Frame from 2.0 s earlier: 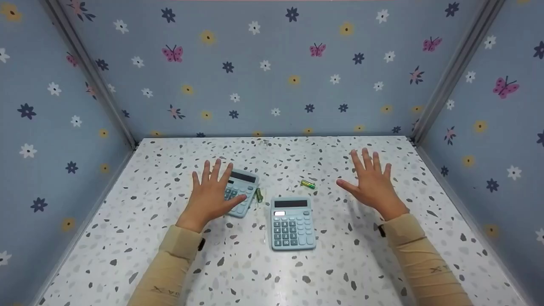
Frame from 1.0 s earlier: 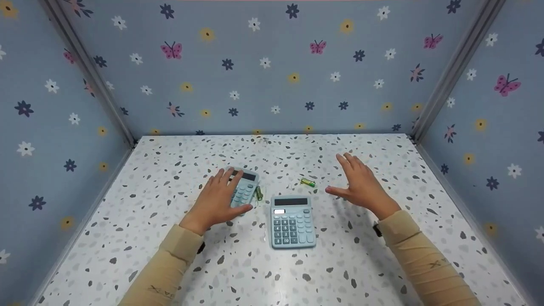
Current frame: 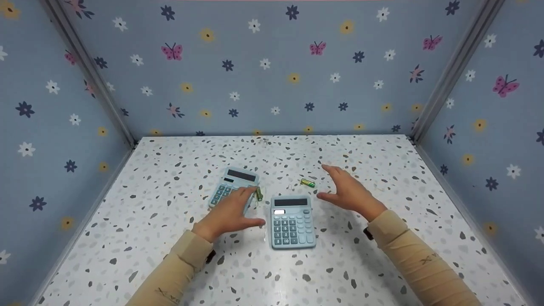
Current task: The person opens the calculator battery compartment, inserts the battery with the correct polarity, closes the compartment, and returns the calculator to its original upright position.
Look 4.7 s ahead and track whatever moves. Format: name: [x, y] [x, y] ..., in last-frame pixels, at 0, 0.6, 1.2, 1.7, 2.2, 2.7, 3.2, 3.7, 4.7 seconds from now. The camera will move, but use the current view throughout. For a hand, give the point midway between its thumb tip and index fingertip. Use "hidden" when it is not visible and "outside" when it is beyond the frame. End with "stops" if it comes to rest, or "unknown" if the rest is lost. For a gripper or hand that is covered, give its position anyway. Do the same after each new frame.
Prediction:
light blue calculator: [292, 222] [292, 222] [292, 222] [292, 222] [293, 222] [293, 222] [292, 217] [290, 208] [292, 204]
left hand: [255, 200] [261, 205] [264, 208] [269, 214] [269, 219] [271, 221] [270, 215] [271, 208] [270, 204]
right hand: [314, 176] [309, 181] [306, 185] [301, 193] [295, 197] [295, 198] [296, 193] [297, 185] [305, 179]

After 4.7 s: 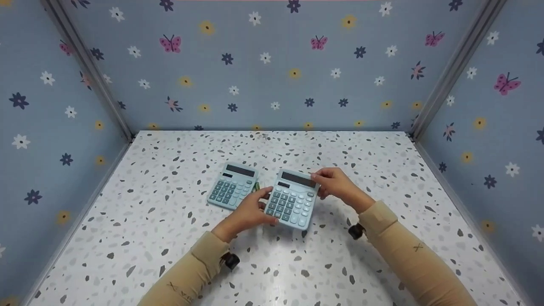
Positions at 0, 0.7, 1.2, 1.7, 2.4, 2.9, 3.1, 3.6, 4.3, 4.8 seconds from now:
left hand: [269, 200] [269, 203] [270, 203] [276, 205] [279, 210] [279, 204] [279, 202] [274, 193] [270, 188] [272, 188]

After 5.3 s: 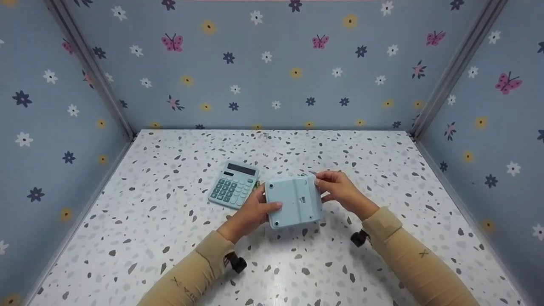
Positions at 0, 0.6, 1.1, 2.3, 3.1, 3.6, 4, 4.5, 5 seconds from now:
light blue battery cover: [309, 199] [307, 199] [305, 196] [303, 188] stops
left hand: [276, 189] [275, 188] [273, 186] [272, 184] [273, 184] [270, 184] [270, 183] stops
right hand: [308, 177] [306, 176] [305, 172] [293, 180] [293, 182] [292, 182] [293, 183] [294, 187] [292, 188]

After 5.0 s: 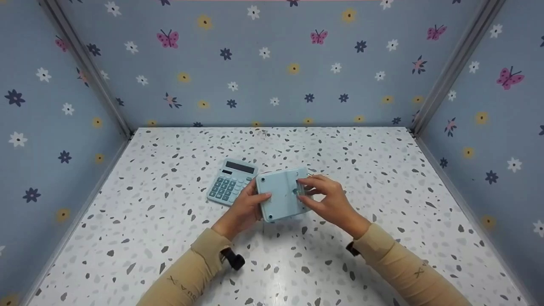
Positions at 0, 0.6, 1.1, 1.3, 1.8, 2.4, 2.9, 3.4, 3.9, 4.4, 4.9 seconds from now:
light blue battery cover: [301, 189] [301, 190] [303, 185] [305, 183] [311, 179] [321, 176] [327, 174] [332, 174] [337, 176] [341, 179] [344, 187]
right hand: [291, 186] [294, 186] [297, 180] [298, 177] [304, 173] [313, 170] [318, 169] [322, 169] [329, 171] [333, 175] [335, 183]

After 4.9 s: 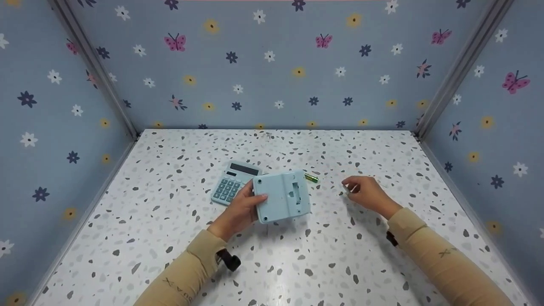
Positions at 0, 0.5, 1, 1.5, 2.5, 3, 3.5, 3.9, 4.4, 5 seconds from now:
right hand: [339, 185] [341, 192] [341, 194] [341, 196] [340, 191] [335, 180] [331, 176] [328, 172] [323, 167] [318, 162]

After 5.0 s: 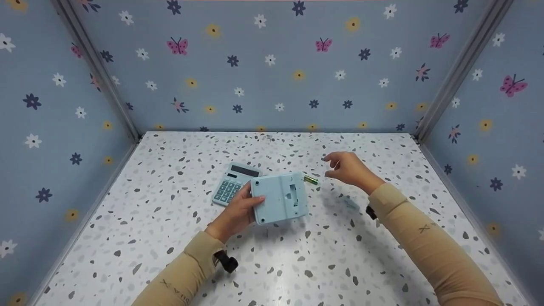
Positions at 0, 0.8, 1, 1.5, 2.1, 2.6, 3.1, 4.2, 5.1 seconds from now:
green and yellow battery: [311, 180] [311, 180] [311, 180] [311, 180] [311, 180] [309, 179] [308, 177] [311, 172] [319, 167]
right hand: [317, 164] [310, 160] [309, 161] [307, 164] [303, 171] [301, 175] [300, 176] [303, 171] [308, 166]

